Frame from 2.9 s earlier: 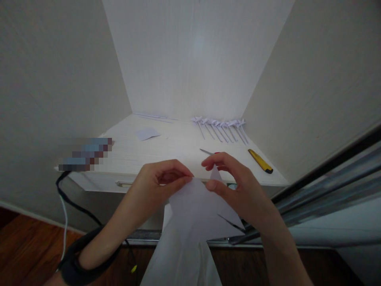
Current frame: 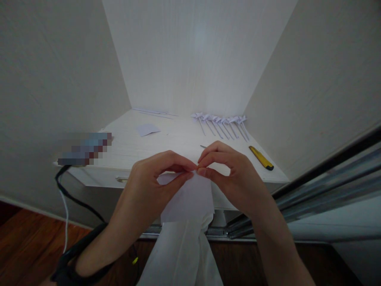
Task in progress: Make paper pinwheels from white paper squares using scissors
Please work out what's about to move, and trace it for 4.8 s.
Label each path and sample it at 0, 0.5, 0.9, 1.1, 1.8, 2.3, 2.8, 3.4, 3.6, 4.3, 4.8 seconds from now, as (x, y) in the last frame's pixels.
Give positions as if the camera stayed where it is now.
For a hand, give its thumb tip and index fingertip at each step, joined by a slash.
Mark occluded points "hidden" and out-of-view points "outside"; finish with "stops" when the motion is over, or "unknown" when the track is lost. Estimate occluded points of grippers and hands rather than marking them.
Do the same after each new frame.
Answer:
white paper square with diagonal cuts: (188, 199) (192, 199) (194, 192) (196, 183) (201, 233) (203, 243) (204, 241) (196, 226) (193, 235) (179, 203) (180, 198)
left hand: (190, 173)/(195, 172) (190, 168)/(194, 168) (187, 168)/(192, 169) (186, 166)/(190, 166) (203, 181)/(201, 179) (201, 186)/(204, 188) (201, 184)/(205, 184) (208, 183)/(207, 186) (203, 179)/(200, 177) (179, 155)/(179, 159) (173, 160)/(170, 162)
right hand: (196, 168)/(198, 174) (199, 164)/(199, 167) (199, 165)/(199, 167) (202, 164)/(205, 169) (200, 181)/(204, 179) (204, 190)/(206, 188) (205, 176)/(205, 183) (204, 179)/(206, 184) (211, 177)/(208, 178) (205, 229)/(205, 194) (212, 186)/(213, 191)

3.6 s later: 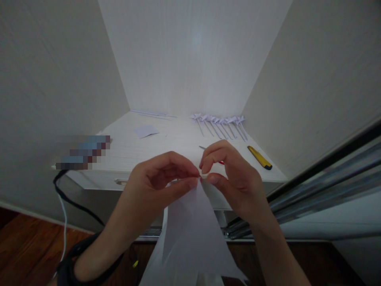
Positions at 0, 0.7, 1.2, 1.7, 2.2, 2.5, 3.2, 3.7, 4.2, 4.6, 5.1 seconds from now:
white paper square with diagonal cuts: (192, 234) (178, 204) (179, 199) (184, 198) (191, 231) (203, 254) (207, 280) outside outside outside (204, 281)
left hand: (201, 179)/(198, 177) (178, 156)/(178, 160) (172, 161)/(169, 163) (171, 163)/(165, 170) (193, 195)/(193, 193) (202, 206)/(199, 202) (208, 224)/(207, 227) (211, 242)/(208, 251) (206, 242)/(205, 248) (205, 232)/(206, 243) (205, 228)/(208, 234)
right hand: (209, 177)/(206, 177) (204, 228)/(204, 194) (210, 186)/(212, 191) (210, 179)/(212, 182) (203, 190)/(199, 194) (207, 198)/(209, 187) (214, 218)/(212, 226) (219, 238)/(205, 247) (211, 239)/(205, 239) (211, 230)/(212, 240) (209, 224)/(214, 235)

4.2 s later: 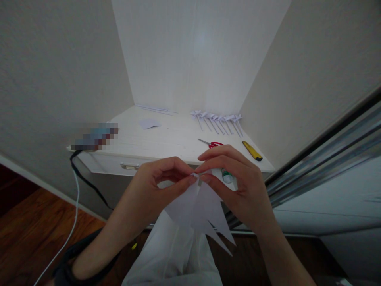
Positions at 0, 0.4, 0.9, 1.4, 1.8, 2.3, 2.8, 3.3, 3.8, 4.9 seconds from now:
white paper square with diagonal cuts: (194, 208) (195, 203) (194, 202) (194, 202) (197, 195) (194, 188) (201, 209) (198, 215) (190, 220) (196, 210)
left hand: (197, 179)/(195, 182) (197, 176)/(197, 182) (197, 176)/(198, 179) (190, 175)/(196, 179) (190, 174)/(195, 176) (191, 172)/(196, 176) (198, 182)/(202, 186) (195, 180)/(200, 187) (195, 178)/(203, 183) (197, 178)/(203, 182)
right hand: (200, 175)/(196, 174) (201, 172)/(200, 176) (199, 172)/(202, 174) (200, 172)/(201, 173) (203, 171)/(203, 172) (203, 170)/(204, 173) (201, 178)/(206, 179) (203, 179)/(205, 182) (203, 178)/(206, 183) (204, 175)/(208, 181)

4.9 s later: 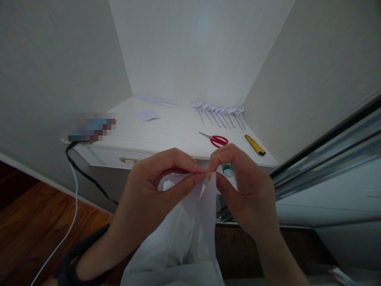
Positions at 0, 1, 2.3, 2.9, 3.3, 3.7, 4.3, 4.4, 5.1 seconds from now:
white paper square with diagonal cuts: (198, 211) (193, 207) (190, 186) (187, 196) (189, 199) (193, 210) (191, 200) (191, 201) (189, 204)
left hand: (199, 175)/(206, 179) (194, 172)/(200, 175) (184, 161)/(181, 162) (190, 172)/(194, 174) (199, 176)/(201, 181) (200, 173)/(205, 176) (200, 175)/(204, 182) (200, 175)/(204, 182) (198, 178)/(204, 180)
right hand: (208, 171)/(212, 178) (205, 169)/(210, 174) (211, 168)/(210, 166) (204, 168)/(205, 170) (202, 170)/(204, 175) (206, 169)/(206, 171) (205, 172)/(208, 172) (204, 174)/(209, 173) (205, 175)/(209, 177)

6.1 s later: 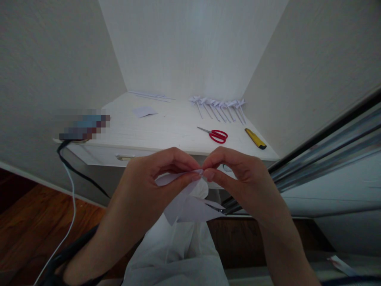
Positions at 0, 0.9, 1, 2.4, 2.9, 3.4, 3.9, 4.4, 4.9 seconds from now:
white paper square with diagonal cuts: (186, 202) (188, 197) (187, 196) (205, 236) (197, 231) (195, 226) (190, 220) (192, 199) (203, 205)
left hand: (195, 173)/(199, 174) (192, 171)/(196, 175) (193, 171)/(196, 174) (205, 180)/(202, 183) (201, 182)/(204, 189) (209, 188)/(203, 187) (201, 177)/(196, 177) (181, 162)/(177, 160) (203, 182)/(204, 185)
right hand: (200, 170)/(204, 175) (200, 169)/(203, 174) (200, 169)/(203, 174) (201, 178)/(205, 176) (205, 179)/(208, 186) (205, 179)/(209, 184) (207, 174)/(209, 177) (218, 180)/(221, 184) (204, 177)/(208, 179)

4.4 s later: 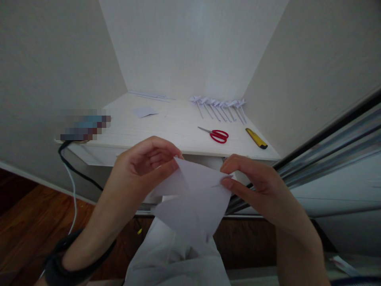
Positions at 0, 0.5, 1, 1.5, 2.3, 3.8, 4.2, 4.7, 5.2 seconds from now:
white paper square with diagonal cuts: (194, 199) (205, 205) (206, 210) (199, 202) (203, 203) (201, 185) (206, 218) (205, 225) (206, 225)
left hand: (183, 162)/(178, 160) (205, 182)/(206, 185) (207, 177)/(208, 184) (206, 177)/(208, 186) (195, 177)/(200, 184) (193, 172)/(199, 177) (207, 181)/(207, 191) (199, 183)/(207, 191) (202, 190)/(207, 202)
right hand: (220, 179)/(223, 184) (206, 177)/(210, 178) (208, 171)/(208, 175) (214, 173)/(208, 177) (205, 173)/(206, 174) (209, 167)/(208, 173) (209, 185)/(212, 183) (205, 184)/(211, 183) (210, 196)/(215, 191)

